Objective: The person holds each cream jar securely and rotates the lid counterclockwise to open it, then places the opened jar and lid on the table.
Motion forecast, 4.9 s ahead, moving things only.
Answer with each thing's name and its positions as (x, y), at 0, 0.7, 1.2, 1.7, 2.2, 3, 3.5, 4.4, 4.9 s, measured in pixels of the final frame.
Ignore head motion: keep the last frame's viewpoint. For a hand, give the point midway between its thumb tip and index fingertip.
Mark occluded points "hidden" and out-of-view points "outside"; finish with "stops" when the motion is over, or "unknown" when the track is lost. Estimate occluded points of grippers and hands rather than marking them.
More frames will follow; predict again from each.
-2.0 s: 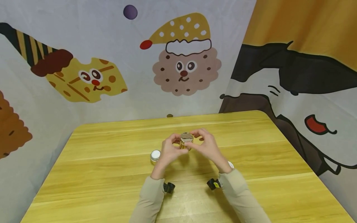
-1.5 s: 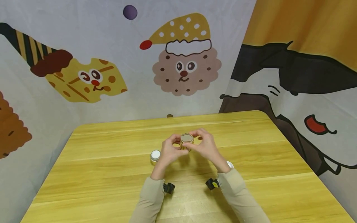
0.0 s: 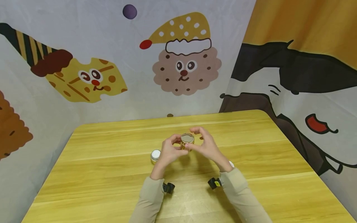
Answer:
gold lid with white lining: (187, 139) (188, 139) (187, 139) (187, 139) (187, 139) (187, 139) (186, 138) (192, 137) (199, 138)
right hand: (189, 139) (188, 139) (188, 139) (188, 141) (189, 139) (188, 141) (187, 140) (193, 138) (200, 140)

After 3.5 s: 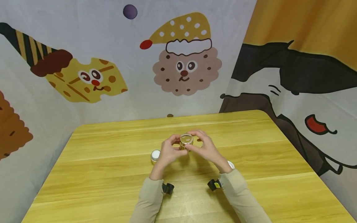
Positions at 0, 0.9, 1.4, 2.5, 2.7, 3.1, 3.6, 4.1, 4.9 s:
gold lid with white lining: (186, 139) (192, 138) (199, 138) (207, 143) (209, 143) (208, 143) (208, 145) (206, 148) (202, 157)
right hand: (187, 141) (193, 139) (200, 140) (207, 145) (207, 145) (208, 144) (207, 146) (205, 150) (202, 159)

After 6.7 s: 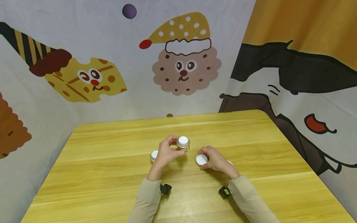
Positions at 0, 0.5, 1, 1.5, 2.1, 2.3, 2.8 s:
gold cream jar: (184, 144) (183, 145) (182, 150) (183, 153) (182, 155) stops
left hand: (184, 146) (184, 148) (183, 152) (183, 155) (182, 158) stops

